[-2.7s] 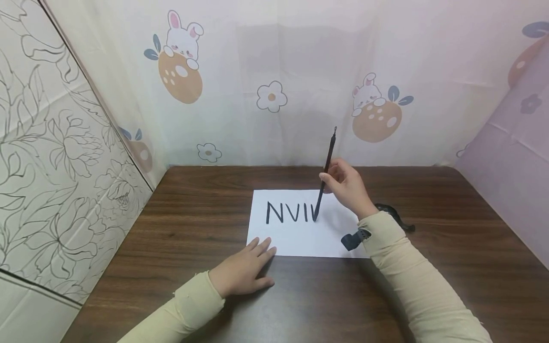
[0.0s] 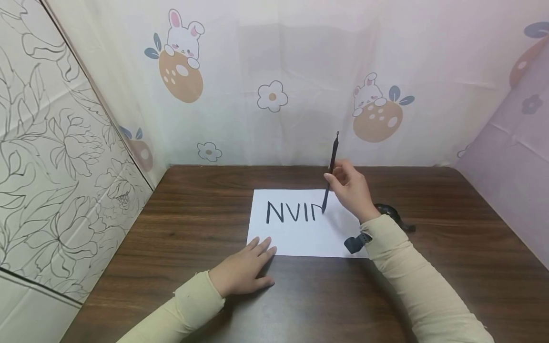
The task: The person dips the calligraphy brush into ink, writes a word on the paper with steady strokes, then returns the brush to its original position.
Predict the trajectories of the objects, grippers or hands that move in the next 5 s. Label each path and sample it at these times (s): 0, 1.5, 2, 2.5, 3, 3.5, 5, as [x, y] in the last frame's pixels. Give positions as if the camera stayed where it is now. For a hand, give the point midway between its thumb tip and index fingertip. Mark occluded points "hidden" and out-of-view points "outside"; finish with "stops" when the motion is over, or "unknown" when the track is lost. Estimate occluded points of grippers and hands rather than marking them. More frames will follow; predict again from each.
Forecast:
dark calligraphy brush: [330, 173] [327, 174] [341, 164] [346, 167] [345, 171] stops
right hand: [336, 171] [332, 173] [347, 164] [353, 167] [352, 171] stops

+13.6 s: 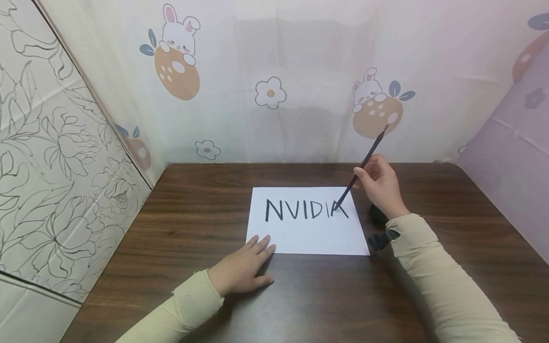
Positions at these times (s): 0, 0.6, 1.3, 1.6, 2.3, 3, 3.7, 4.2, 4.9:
dark calligraphy brush: [361, 169] [364, 168] [367, 168] [367, 167] [380, 156] [414, 149] [417, 162] [410, 177] [406, 195]
right hand: [368, 168] [370, 169] [373, 168] [374, 166] [387, 156] [418, 142] [431, 150] [422, 164] [417, 179]

